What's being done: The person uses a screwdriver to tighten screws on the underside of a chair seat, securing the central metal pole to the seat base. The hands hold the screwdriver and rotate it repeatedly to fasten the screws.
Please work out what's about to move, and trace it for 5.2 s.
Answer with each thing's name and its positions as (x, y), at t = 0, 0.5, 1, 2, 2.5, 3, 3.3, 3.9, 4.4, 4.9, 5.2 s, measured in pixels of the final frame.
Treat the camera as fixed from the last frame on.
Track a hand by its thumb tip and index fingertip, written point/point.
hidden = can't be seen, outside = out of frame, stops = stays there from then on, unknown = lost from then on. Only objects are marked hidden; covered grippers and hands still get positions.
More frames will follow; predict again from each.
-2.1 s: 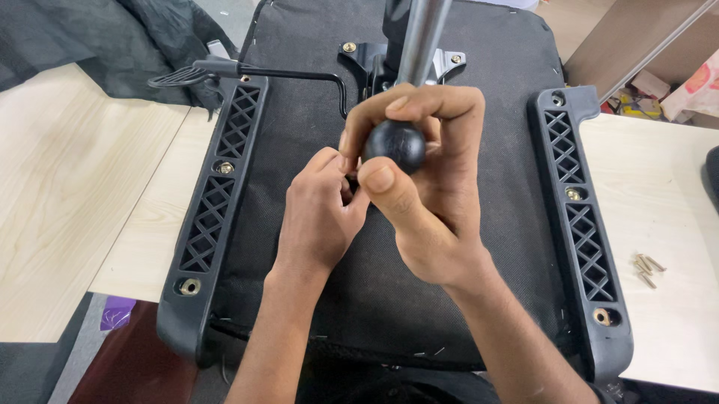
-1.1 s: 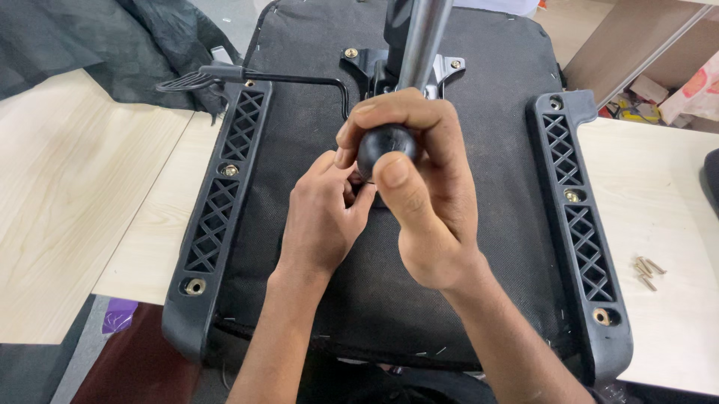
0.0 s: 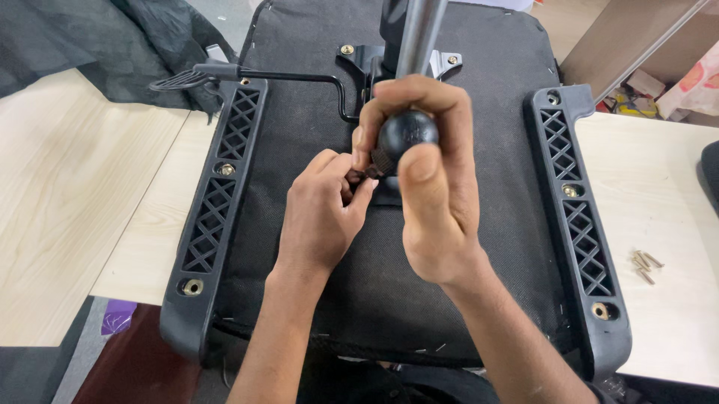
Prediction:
right hand: (414, 152)/(382, 113) (417, 150)/(384, 114) (398, 149)/(395, 117) (407, 148)/(394, 123) (434, 143)/(385, 118) (387, 160)/(381, 110) (426, 143)/(375, 123) (386, 155)/(386, 114) (384, 152)/(392, 112) (385, 149)/(384, 114) (392, 155)/(394, 102)

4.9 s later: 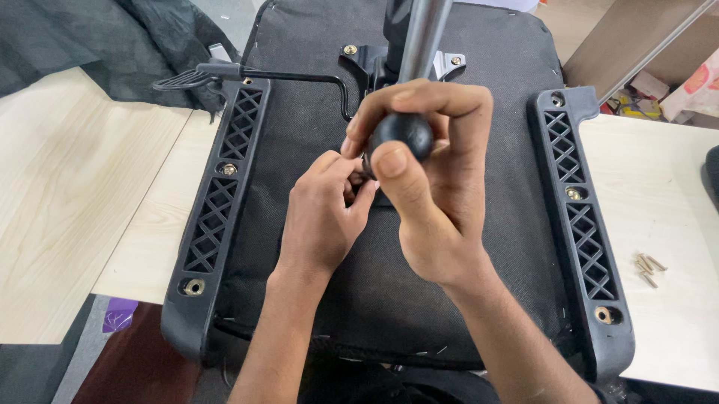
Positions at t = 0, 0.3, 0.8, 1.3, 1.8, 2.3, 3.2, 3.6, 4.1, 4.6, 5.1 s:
black-handled screwdriver: (397, 138) (406, 144) (407, 151) (407, 146) (400, 147) (391, 137) (390, 141) (388, 151) (387, 141) (378, 147) (387, 149)
left hand: (374, 182)/(367, 173) (375, 184)/(363, 180) (375, 181)/(360, 186) (375, 181)/(364, 178) (374, 181)/(366, 170) (374, 181)/(366, 173) (373, 181)/(365, 173) (374, 179)/(355, 187) (369, 181)/(361, 176) (369, 183)/(363, 175) (370, 180)/(358, 177)
right hand: (391, 151)/(390, 115) (398, 157)/(400, 104) (390, 164)/(399, 118) (391, 161)/(403, 119) (387, 157)/(398, 124) (391, 149)/(397, 117) (377, 153)/(393, 116) (366, 162)/(377, 119) (392, 155)/(387, 118) (405, 147)/(376, 125) (417, 143)/(387, 118)

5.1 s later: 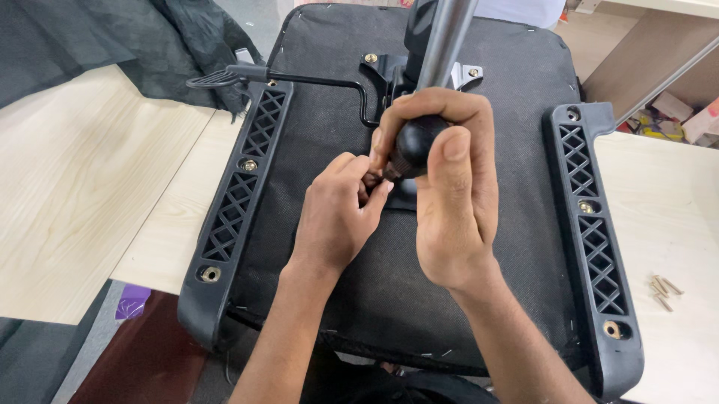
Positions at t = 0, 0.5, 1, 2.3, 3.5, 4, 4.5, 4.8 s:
black-handled screwdriver: (411, 150) (405, 153) (412, 151) (406, 145) (400, 142) (396, 141) (418, 138) (462, 145)
right hand: (442, 145)/(413, 122) (423, 148)/(398, 122) (445, 146)/(407, 123) (425, 146)/(405, 117) (421, 143)/(405, 116) (423, 140)/(398, 115) (442, 141)/(435, 110) (446, 142)/(450, 119)

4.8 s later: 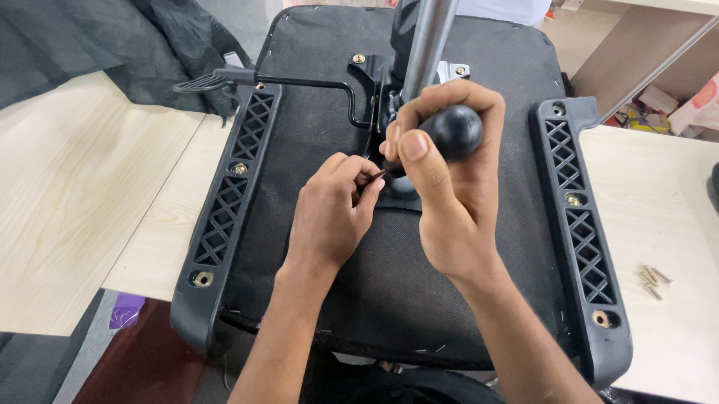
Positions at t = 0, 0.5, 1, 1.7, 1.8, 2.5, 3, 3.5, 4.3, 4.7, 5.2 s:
black-handled screwdriver: (436, 140) (603, 95) (511, 93) (497, 78) (495, 87) (494, 94) (489, 98) (494, 89) (507, 88) (502, 97) (503, 99)
left hand: (381, 178)/(376, 174) (429, 166)/(420, 146) (447, 167)/(436, 130) (440, 146)/(423, 137) (439, 148)/(423, 138) (435, 150)/(418, 138) (438, 148)/(421, 135) (437, 148)/(423, 139) (436, 151)/(421, 140) stops
right hand: (420, 138)/(424, 115) (655, 69)/(647, 60) (526, 68)/(524, 61) (496, 84)/(491, 62) (496, 96)/(480, 72) (484, 104)/(480, 71) (499, 101)/(479, 75) (516, 88)/(491, 71) (493, 94)/(494, 66) (487, 106)/(489, 76) (483, 109)/(489, 73)

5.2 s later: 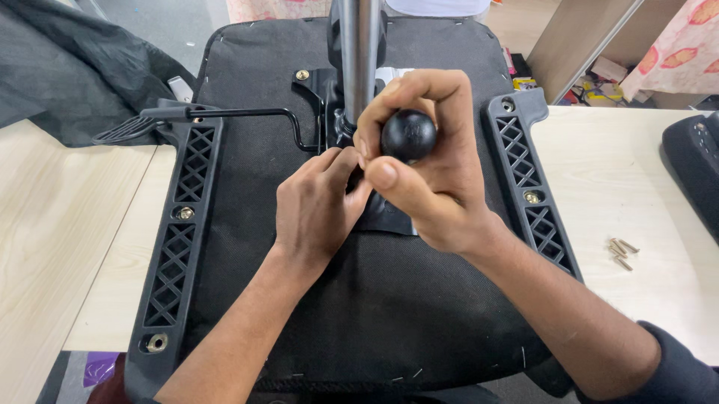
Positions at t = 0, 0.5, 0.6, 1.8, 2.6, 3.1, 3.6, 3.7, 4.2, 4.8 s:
black-handled screwdriver: (402, 139) (397, 147) (396, 147) (375, 144) (388, 148) (388, 148) (372, 143) (383, 144) (381, 148) (389, 146)
left hand: (376, 173)/(356, 166) (374, 172)/(352, 168) (374, 171)/(352, 167) (371, 166)/(353, 161) (363, 172)/(347, 167) (365, 170)/(348, 159) (366, 166)/(351, 130) (365, 167)/(343, 158) (365, 165)/(347, 164) (364, 164)/(345, 168)
right hand: (382, 153)/(385, 112) (376, 162)/(383, 113) (371, 157)/(391, 115) (370, 161)/(363, 120) (365, 166)/(392, 120) (377, 169)/(373, 125) (373, 150)/(354, 123) (363, 164)/(362, 114) (374, 161)/(366, 131) (374, 163)/(366, 125)

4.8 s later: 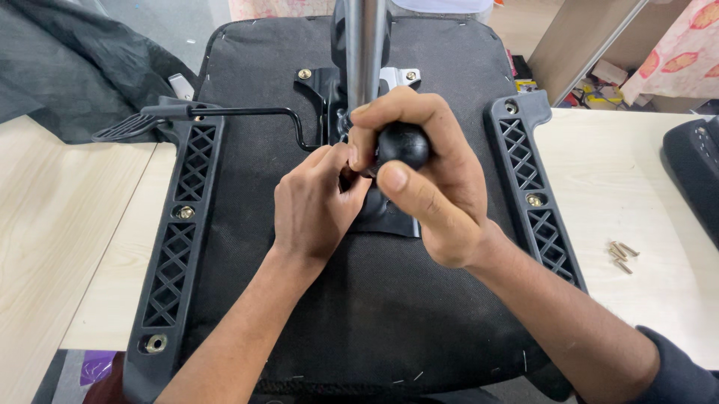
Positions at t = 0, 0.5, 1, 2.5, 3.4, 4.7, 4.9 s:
black-handled screwdriver: (397, 150) (383, 161) (392, 158) (382, 154) (383, 162) (381, 176) (369, 173)
left hand: (368, 166)/(349, 169) (370, 167)/(351, 168) (367, 170)/(350, 171) (366, 167)/(353, 164) (365, 167)/(357, 150) (362, 166)/(349, 167) (361, 166)/(346, 167)
right hand: (381, 167)/(373, 129) (399, 161)/(367, 150) (384, 176)/(398, 135) (403, 156)/(366, 129) (371, 176)/(388, 139) (341, 197)/(379, 151) (360, 196)/(352, 159)

